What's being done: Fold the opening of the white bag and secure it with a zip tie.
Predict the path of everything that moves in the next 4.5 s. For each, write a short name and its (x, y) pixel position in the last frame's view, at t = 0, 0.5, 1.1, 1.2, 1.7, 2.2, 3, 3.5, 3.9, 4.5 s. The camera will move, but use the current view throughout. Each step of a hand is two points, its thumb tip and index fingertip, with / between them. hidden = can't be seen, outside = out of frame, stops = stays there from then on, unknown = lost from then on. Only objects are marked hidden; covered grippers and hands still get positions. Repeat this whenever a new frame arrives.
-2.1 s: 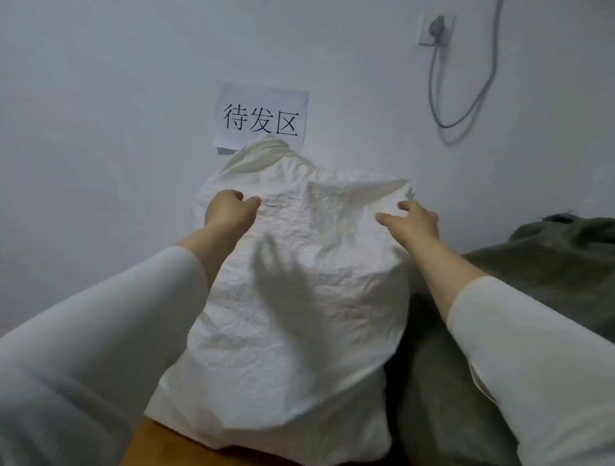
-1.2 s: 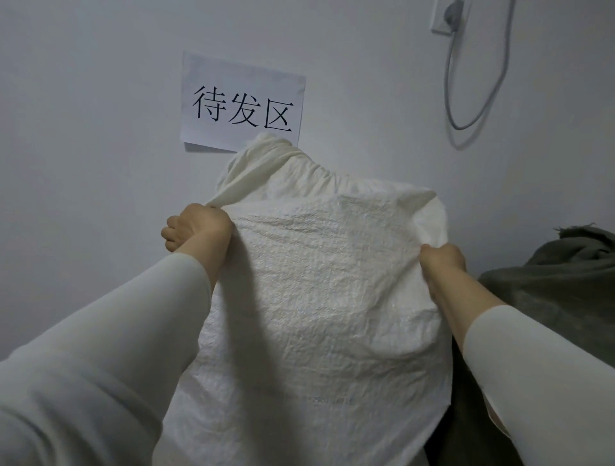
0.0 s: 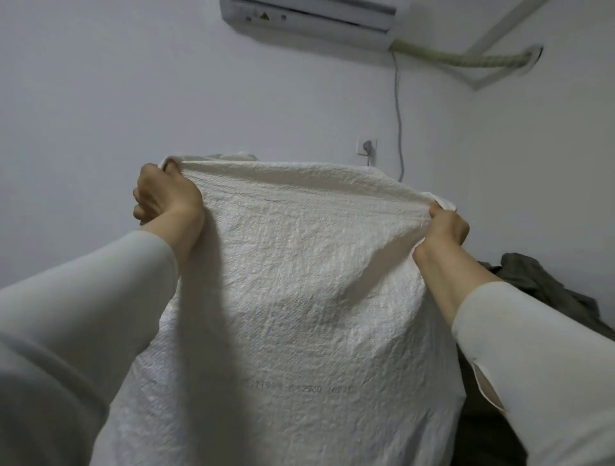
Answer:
white woven bag: (298, 322) outside hidden hidden hidden outside outside outside outside outside
left hand: (159, 163)/(161, 175) outside unknown
right hand: (426, 211)/(426, 207) (533, 228)/(534, 221) unknown

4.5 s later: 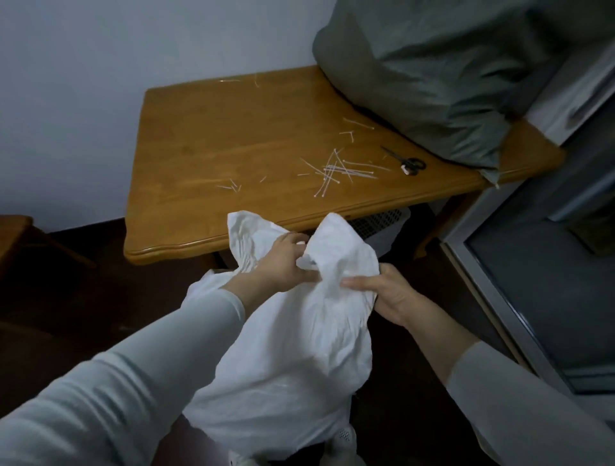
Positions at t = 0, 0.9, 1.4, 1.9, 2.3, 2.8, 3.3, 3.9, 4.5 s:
white woven bag: (288, 336) (268, 356) (266, 372) (262, 369) (258, 371) (254, 371) (254, 374) (260, 363) (262, 347)
left hand: (325, 281)/(317, 259) (341, 294)/(354, 230) (348, 282)/(306, 280) (279, 311)/(321, 241) (277, 334)/(284, 309) (277, 299)/(277, 301) (279, 305)/(284, 297) (294, 282)/(270, 279) (293, 261)/(274, 270)
right hand: (337, 287)/(335, 272) (381, 271)/(365, 265) (304, 341)/(353, 268) (324, 325)/(329, 298) (330, 324)/(344, 291) (338, 310)/(342, 300) (337, 311)/(341, 301) (352, 312)/(353, 280) (286, 326)/(299, 294)

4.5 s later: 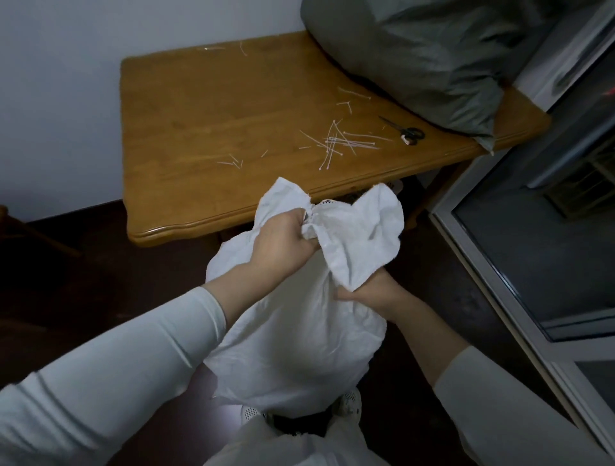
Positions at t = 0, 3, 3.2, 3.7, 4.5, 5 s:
white woven bag: (300, 312) (284, 316) (281, 318) (279, 317) (280, 307) (282, 309)
left hand: (322, 230)/(306, 238) (319, 233)/(319, 239) (318, 233)/(315, 245) (268, 261)/(289, 225) (226, 213)/(247, 172) (276, 226)/(274, 229)
right hand: (321, 292)/(327, 262) (310, 300)/(305, 278) (277, 278)/(287, 250) (296, 271)/(306, 245) (288, 250)/(300, 229) (281, 257)/(290, 230)

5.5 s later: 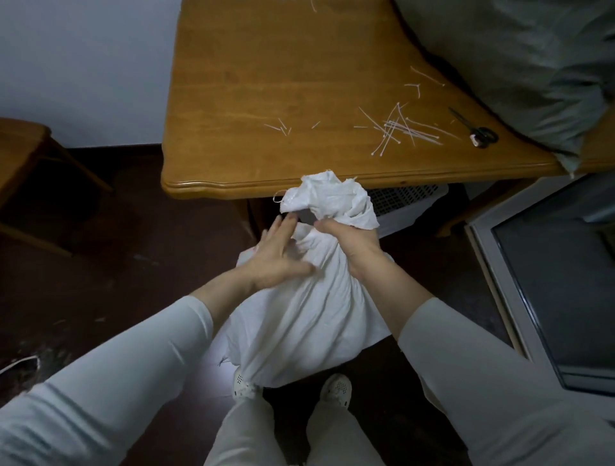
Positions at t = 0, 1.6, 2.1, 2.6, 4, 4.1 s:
white woven bag: (309, 293) (312, 255) (317, 258) (322, 260) (334, 256) (334, 256)
left hand: (324, 273)/(307, 218) (323, 220)/(298, 203) unknown
right hand: (312, 224)/(326, 211) (318, 202)/(327, 207) unknown

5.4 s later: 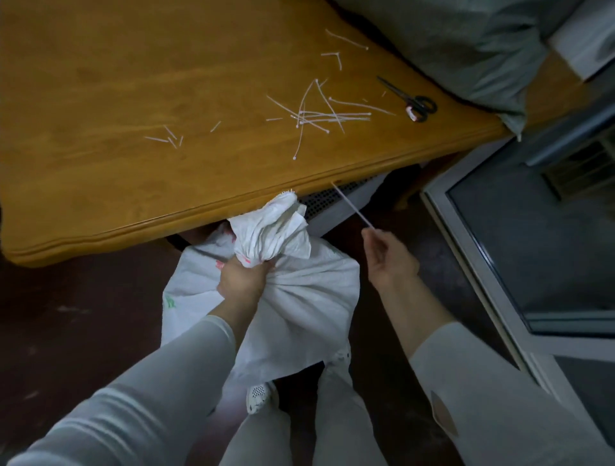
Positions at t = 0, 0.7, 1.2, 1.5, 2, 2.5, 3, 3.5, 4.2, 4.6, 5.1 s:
white woven bag: (269, 293) (268, 302) (263, 301) (270, 291) (271, 295) (264, 303) (246, 300) (245, 303) (243, 306) (240, 299) (247, 306)
white zip tie: (354, 207) (289, 242) (277, 268) (273, 274) (266, 284) (259, 295) (250, 285) (246, 285) (242, 283) (251, 267) (249, 288)
left hand: (273, 254)/(253, 252) (264, 279)/(269, 282) (269, 282)/(271, 281) (274, 269)/(265, 257) (275, 287)/(256, 286) (260, 294)/(262, 299) (266, 279)/(241, 290) (253, 279)/(246, 287) (231, 273)/(220, 293) (250, 276)/(257, 256) (251, 289)/(248, 292)
right hand: (371, 231)/(371, 232) (322, 239)/(318, 239) (288, 266)/(282, 265) (316, 262)/(307, 267) (271, 293)/(270, 289) (246, 312)/(251, 319) (209, 305)/(244, 289) (216, 297)/(228, 277) (241, 286)/(244, 284) (249, 267)/(248, 265) (250, 288)/(247, 285)

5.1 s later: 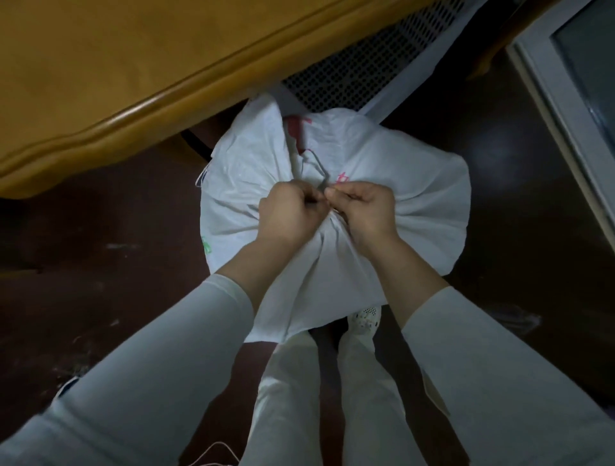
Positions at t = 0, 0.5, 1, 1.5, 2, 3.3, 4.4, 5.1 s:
white woven bag: (327, 221) (334, 222) (332, 215) (329, 204) (330, 205) (332, 207) (334, 207) (332, 201)
white zip tie: (324, 195) (330, 196) (326, 185) (327, 168) (327, 167) (338, 170) (339, 170) (335, 164)
left hand: (330, 196)/(325, 201) (327, 198)/(318, 200) (322, 183)/(316, 189) (321, 164)/(319, 170) (320, 163)/(320, 167) (335, 169)/(337, 172) (341, 173)/(342, 176) (336, 162)/(334, 169)
right hand: (326, 196)/(324, 190) (332, 205)/(329, 193) (325, 194)/(330, 180) (330, 169)/(328, 164) (327, 169)/(329, 158) (341, 164)/(336, 156) (339, 166)/(338, 161) (337, 159)/(331, 161)

